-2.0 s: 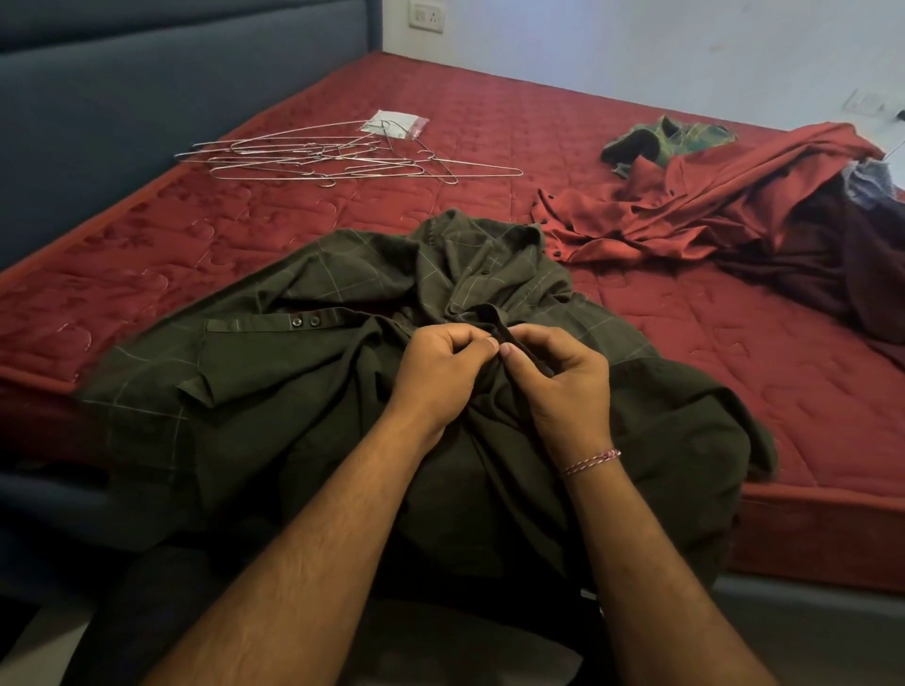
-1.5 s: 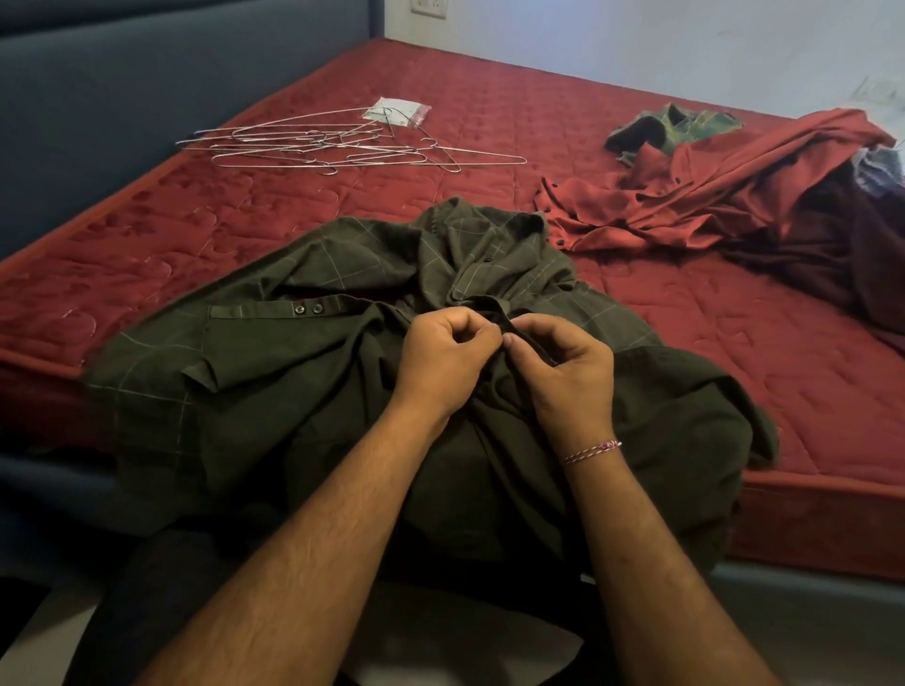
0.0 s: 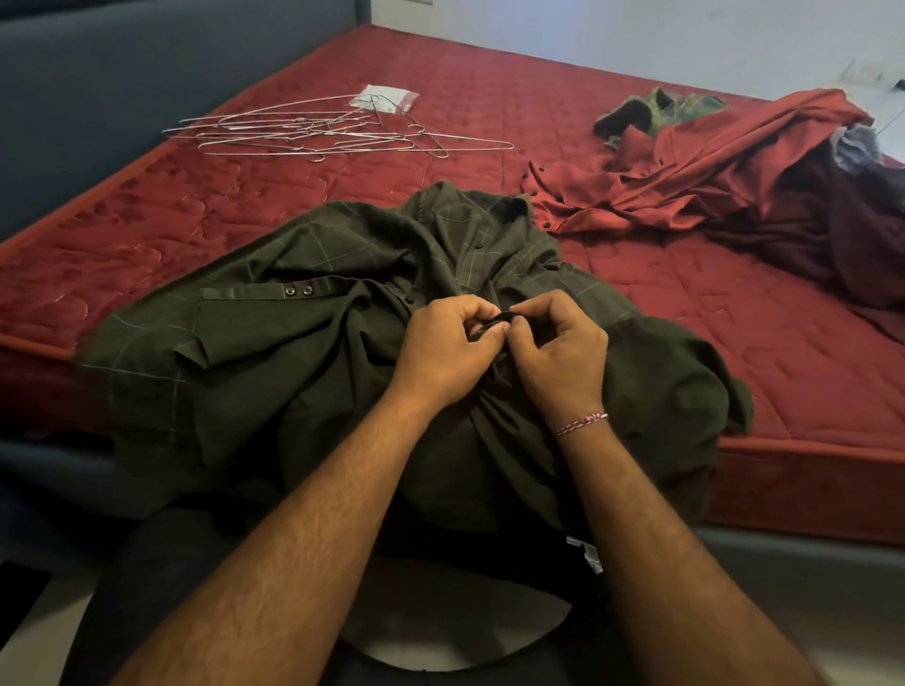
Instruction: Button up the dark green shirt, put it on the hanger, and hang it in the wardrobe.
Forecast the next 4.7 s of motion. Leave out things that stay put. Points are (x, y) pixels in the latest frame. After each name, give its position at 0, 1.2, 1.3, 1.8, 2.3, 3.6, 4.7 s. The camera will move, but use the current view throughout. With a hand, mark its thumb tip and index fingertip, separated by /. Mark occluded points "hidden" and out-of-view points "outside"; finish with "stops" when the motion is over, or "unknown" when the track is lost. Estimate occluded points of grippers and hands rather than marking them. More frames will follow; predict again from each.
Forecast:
dark green checked shirt: (445, 361) (436, 369) (436, 354) (445, 339) (429, 387) (460, 367) (457, 379)
left hand: (505, 325)/(505, 321) (345, 200)/(367, 203) (351, 195)/(364, 190) (390, 178)/(368, 165) (332, 318)/(336, 314) (485, 290)/(484, 293) (477, 301)/(479, 306)
right hand: (518, 316)/(516, 316) (606, 219)/(597, 228) (611, 207)/(600, 218) (538, 198)/(554, 223) (509, 326)/(514, 335) (511, 302)/(519, 300) (516, 325)/(497, 306)

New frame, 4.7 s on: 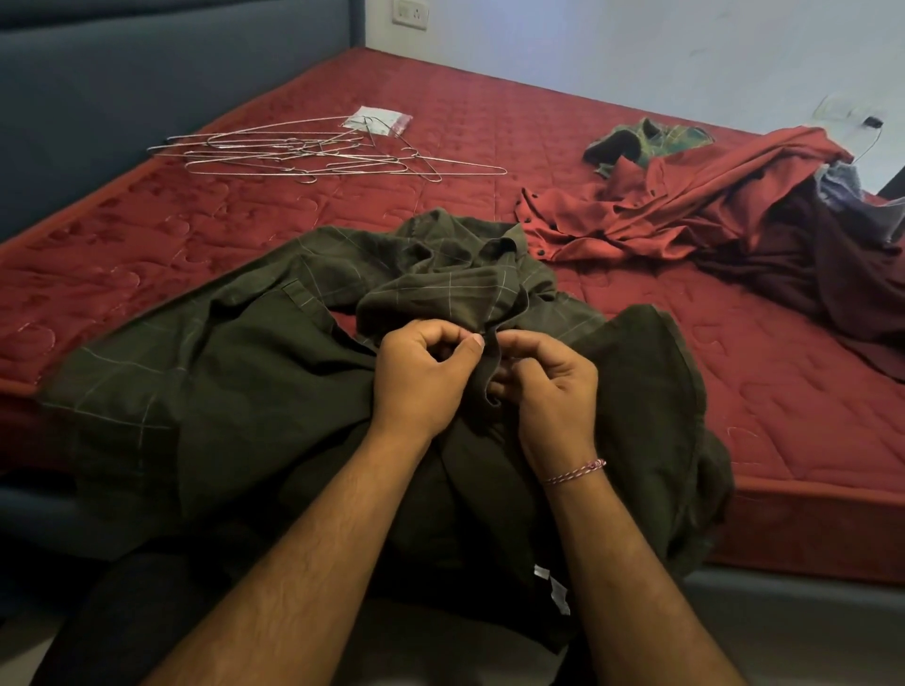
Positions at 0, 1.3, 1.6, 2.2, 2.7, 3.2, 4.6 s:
dark green checked shirt: (452, 417) (446, 420) (445, 415) (461, 418) (466, 358) (478, 400) (456, 414)
left hand: (474, 336)/(477, 340) (465, 345)/(477, 356) (437, 339)/(468, 323) (446, 307)/(446, 299) (446, 128)/(468, 118) (447, 387)/(440, 351) (451, 391)/(457, 392)
right hand: (514, 361)/(496, 342) (487, 354)/(481, 350) (494, 356)/(490, 360) (588, 322)/(596, 326) (572, 180)/(584, 203) (483, 383)/(488, 378) (477, 410)/(467, 384)

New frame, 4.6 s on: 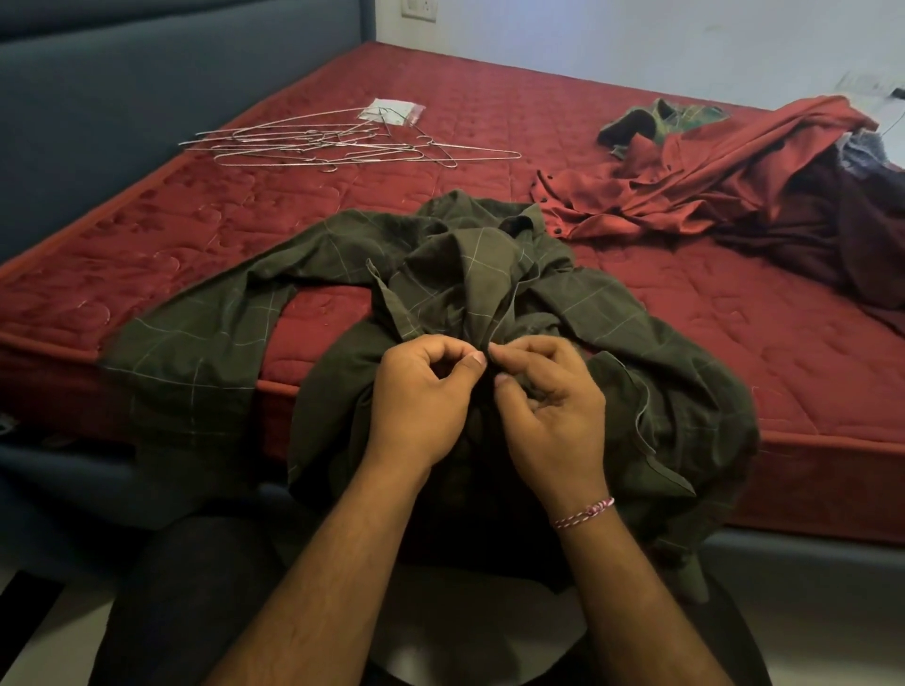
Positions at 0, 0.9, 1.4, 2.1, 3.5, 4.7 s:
dark green checked shirt: (484, 375) (472, 341) (481, 391) (503, 360) (567, 388) (526, 379)
left hand: (478, 354)/(484, 354) (479, 358)/(494, 365) (476, 353)/(491, 365) (432, 216)/(437, 224) (542, 313)/(547, 303) (511, 348)/(500, 349)
right hand: (504, 371)/(494, 345) (490, 372)/(491, 355) (512, 371)/(510, 366) (627, 267)/(637, 272) (613, 327)/(594, 301) (548, 373)/(560, 375)

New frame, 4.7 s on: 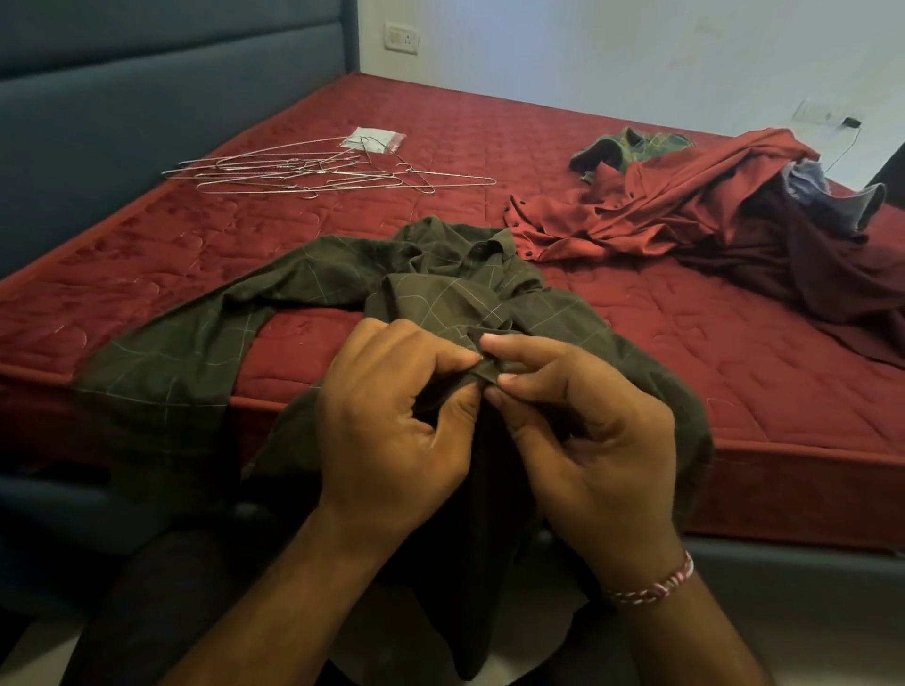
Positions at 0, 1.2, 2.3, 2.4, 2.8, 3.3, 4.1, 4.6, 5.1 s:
dark green checked shirt: (484, 396) (444, 392) (394, 346) (397, 344) (393, 337) (396, 360) (404, 363) (470, 354) (477, 368)
silver wire hanger: hidden hidden hidden hidden (314, 190) (364, 239) (359, 200) (478, 169) (550, 138)
left hand: (469, 368)/(460, 370) (453, 346)/(452, 337) (308, 227)/(296, 228) (323, 215)/(314, 211) (300, 210)/(294, 202) (290, 263)/(259, 224) (224, 192)/(215, 161) (351, 181)/(344, 143) (389, 171)/(335, 141)
right hand: (504, 390)/(514, 392) (465, 318)/(467, 330) (447, 230)/(455, 241) (452, 233)/(455, 248) (439, 230)/(453, 248) (435, 245)/(452, 245) (506, 206)/(505, 204) (545, 135)/(511, 129) (607, 60)/(593, 118)

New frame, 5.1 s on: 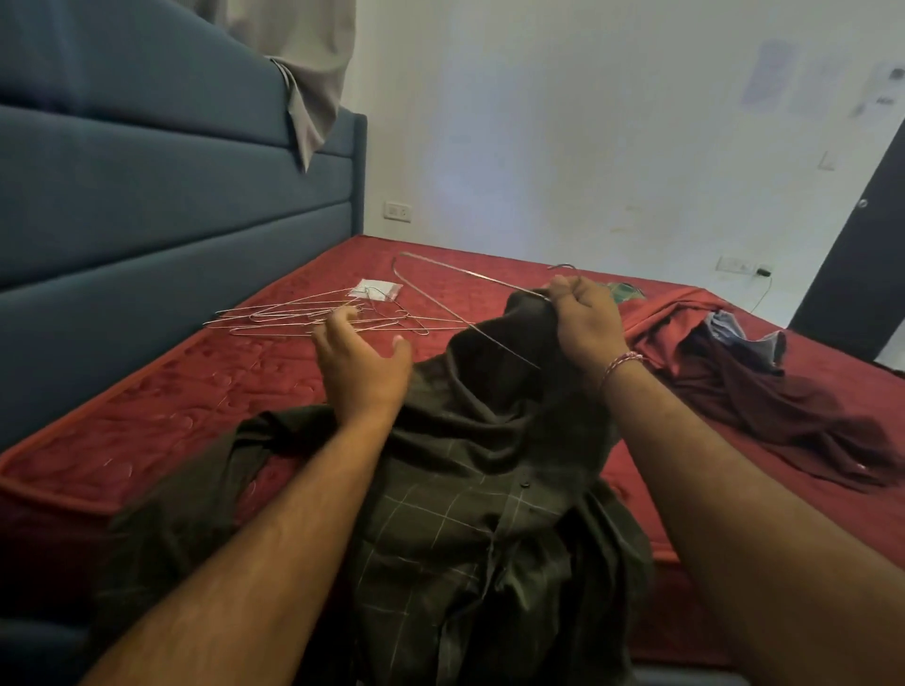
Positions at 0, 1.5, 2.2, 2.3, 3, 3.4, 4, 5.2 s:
dark green checked shirt: (474, 495) (475, 483) (469, 413) (461, 413) (488, 263) outside outside outside
silver wire hanger: (520, 318) (495, 326) (476, 262) (474, 263) (505, 104) outside outside outside
left hand: (404, 338)/(364, 318) (470, 312)/(462, 297) (427, 231)/(420, 237) (414, 213)/(411, 226) (421, 56)/(459, 51) outside outside outside
right hand: (554, 274)/(549, 307) (505, 268)/(490, 285) (578, 235)/(574, 216) (556, 250)/(550, 237) (587, 105)/(577, 96) outside outside outside

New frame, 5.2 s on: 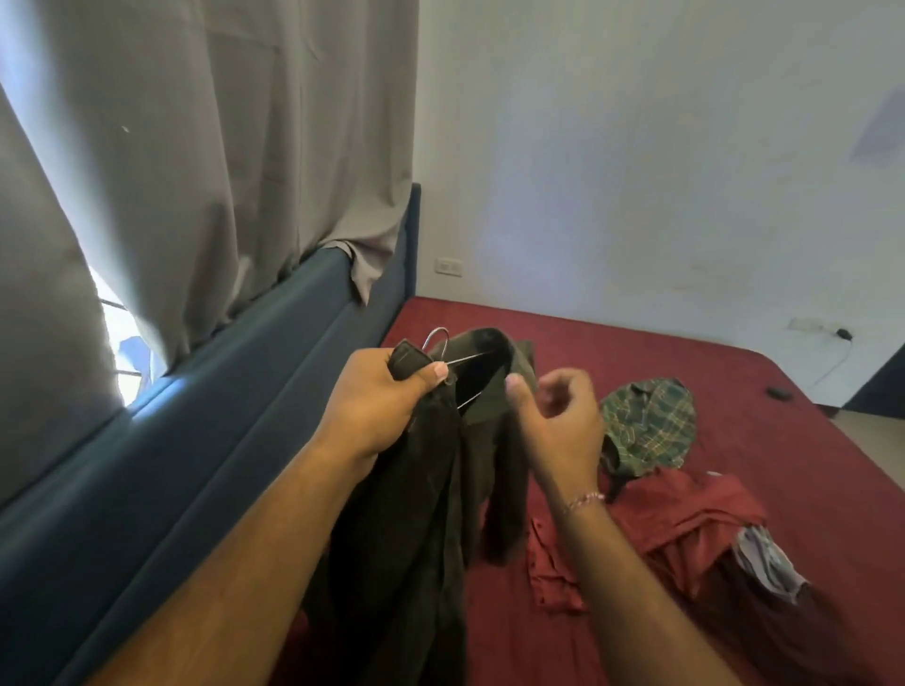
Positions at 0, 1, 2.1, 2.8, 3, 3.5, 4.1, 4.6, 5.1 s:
dark green checked shirt: (417, 509) (336, 477) (375, 489) (527, 538) (557, 563) outside hidden hidden hidden
silver wire hanger: (452, 375) (366, 355) (421, 365) (520, 407) (541, 425) (456, 524) hidden hidden hidden
left hand: (445, 368)/(441, 381) (370, 362)/(371, 381) (414, 366)/(414, 392) (517, 429)/(533, 431) (536, 448)/(552, 450) (468, 598)/(469, 588) unknown
right hand: (512, 382)/(536, 389) (388, 387)/(388, 381) (445, 395)/(446, 390) (555, 444)/(565, 402) (567, 448)/(582, 414) (390, 469)/(375, 484) unknown

